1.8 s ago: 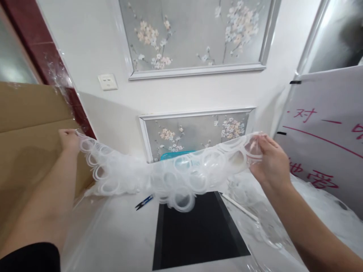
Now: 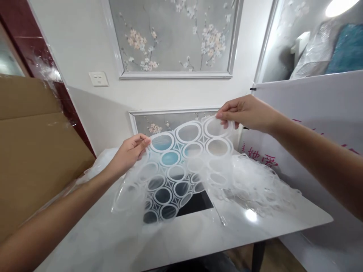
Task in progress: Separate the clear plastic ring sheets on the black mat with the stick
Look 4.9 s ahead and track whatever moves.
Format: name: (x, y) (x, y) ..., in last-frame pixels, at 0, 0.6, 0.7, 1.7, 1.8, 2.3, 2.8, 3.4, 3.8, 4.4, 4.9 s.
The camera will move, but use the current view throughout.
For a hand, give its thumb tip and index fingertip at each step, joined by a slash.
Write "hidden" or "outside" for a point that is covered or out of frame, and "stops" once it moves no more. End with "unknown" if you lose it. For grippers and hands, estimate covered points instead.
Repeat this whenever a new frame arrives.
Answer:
clear plastic ring sheet: (176, 166) (173, 162) (172, 150) (177, 199) (177, 200) (179, 202) (179, 198) (178, 191) stops
white stick with dark tip: (204, 174) (204, 174) (204, 174) (204, 174) (204, 174) (193, 163) (193, 156) (192, 152) (191, 156) (153, 194) (153, 192)
left hand: (152, 139)/(148, 147) (138, 149)/(135, 148) (137, 138)/(134, 138) (150, 184)/(148, 184) (149, 184)/(147, 184) (150, 181)/(147, 180) (153, 172)/(150, 170) (150, 164)/(148, 164) (148, 179)/(149, 177) (144, 226)/(144, 227) (146, 226)/(149, 225)
right hand: (217, 115)/(219, 111) (207, 120)/(209, 119) (207, 116)/(208, 117) (211, 179)/(212, 179) (214, 178)/(213, 176) (195, 171)/(198, 172) (197, 165)/(199, 163) (196, 160)/(198, 158) (195, 162)/(195, 158) (152, 195)/(150, 203) (150, 210)/(153, 214)

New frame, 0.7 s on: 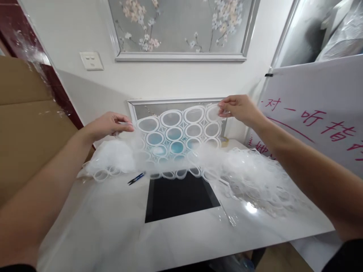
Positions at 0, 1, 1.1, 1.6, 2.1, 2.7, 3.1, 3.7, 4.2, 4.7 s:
clear plastic ring sheet: (176, 144) (179, 195) (180, 195) (181, 196) (181, 193) (180, 185) stops
white stick with dark tip: (211, 171) (211, 171) (211, 171) (198, 158) (199, 150) (197, 146) (198, 151) (154, 194) (154, 191) (155, 202)
left hand: (135, 129)/(131, 129) (151, 179)/(149, 179) (150, 179)/(148, 178) (151, 175)/(148, 174) (154, 165)/(151, 163) (151, 157)/(149, 157) (149, 173)/(150, 171) (145, 224)/(146, 224) (148, 224)/(150, 222) (147, 224)/(150, 223)
right hand: (218, 104)/(219, 106) (216, 175)/(217, 174) (219, 173)/(218, 171) (198, 165)/(202, 166) (200, 159)/(203, 157) (200, 154)/(202, 151) (200, 156)/(199, 152) (153, 192)/(151, 199) (152, 207)/(154, 211) (153, 215)/(149, 218)

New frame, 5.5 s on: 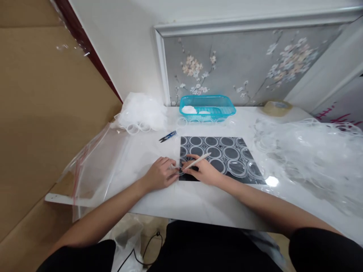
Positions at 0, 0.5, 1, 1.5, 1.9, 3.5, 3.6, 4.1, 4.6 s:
white stick with dark tip: (196, 162) (223, 152) (222, 160) (218, 162) (219, 159) outside outside (240, 159) (239, 162)
left hand: (179, 174)/(178, 172) (180, 175)/(175, 178) (204, 197)/(202, 193) (203, 193)/(202, 186) (203, 192)/(202, 185) (218, 192)/(217, 178) stops
right hand: (184, 169)/(181, 171) (206, 150)/(202, 151) (203, 166)/(202, 169) (202, 166)/(199, 168) (201, 166)/(200, 168) (325, 121)/(332, 122) (340, 116)/(340, 118) (222, 163)/(219, 165) (221, 165)/(217, 166)

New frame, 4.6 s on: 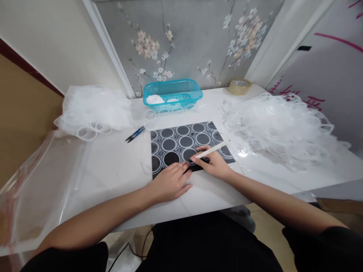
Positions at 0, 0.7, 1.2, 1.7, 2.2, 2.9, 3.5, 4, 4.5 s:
white stick with dark tip: (209, 151) (234, 119) (225, 149) (226, 150) (293, 101) (248, 144) (243, 151) (304, 93) (331, 77)
left hand: (192, 185)/(190, 172) (192, 195)/(190, 173) (212, 190)/(206, 170) (210, 183)/(206, 169) (209, 184)/(205, 170) (227, 177)/(222, 161) (227, 175)/(225, 161) (225, 202)/(223, 191) (205, 174)/(204, 163)
right hand: (193, 158)/(191, 160) (222, 120)/(215, 120) (213, 152)/(208, 154) (212, 153)/(207, 155) (259, 108)/(249, 110) (229, 147)/(225, 151) (229, 152)/(221, 154) (285, 102)/(285, 103) (272, 96)/(269, 96)

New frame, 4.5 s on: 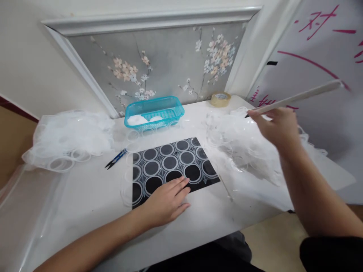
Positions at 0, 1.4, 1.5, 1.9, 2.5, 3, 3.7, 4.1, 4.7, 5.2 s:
white stick with dark tip: (294, 99) (210, 164) (222, 142) (197, 150) (199, 160) (197, 143) (185, 162) stops
left hand: (189, 204)/(189, 188) (207, 189)/(202, 164) (206, 189)/(201, 164) (198, 197)/(192, 170) (198, 199)/(190, 172) (192, 207)/(186, 176) (183, 209)/(175, 181) stops
right hand: (246, 115)/(244, 115) (205, 157)/(197, 157) (217, 139)/(211, 138) (190, 152)/(187, 154) (185, 165)/(182, 165) (184, 144)/(179, 146) (169, 166)/(167, 167) stops

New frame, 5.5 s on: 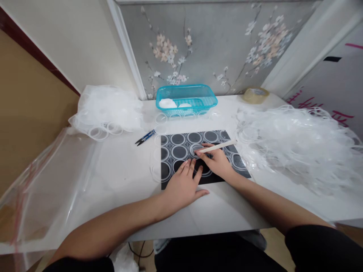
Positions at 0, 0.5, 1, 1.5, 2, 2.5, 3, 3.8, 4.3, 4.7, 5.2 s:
white stick with dark tip: (216, 147) (212, 156) (214, 137) (197, 149) (197, 151) (196, 149) (208, 135) (179, 148) (179, 147) (179, 148) (192, 120)
left hand: (209, 193)/(201, 166) (209, 194)/(200, 165) (202, 193)/(197, 166) (189, 193)/(183, 171) (178, 174)/(176, 155) (179, 175)/(176, 162) (179, 176)/(176, 162) (183, 182)/(176, 168) stops
right hand: (198, 152)/(194, 153) (197, 157)/(193, 157) (200, 137)/(195, 138) (179, 155)/(176, 157) (179, 157)/(175, 157) (179, 156)/(176, 157) (196, 138)/(190, 137) (165, 159)/(161, 161) (164, 159)/(161, 161) (164, 159)/(162, 161) (181, 125)/(176, 125)

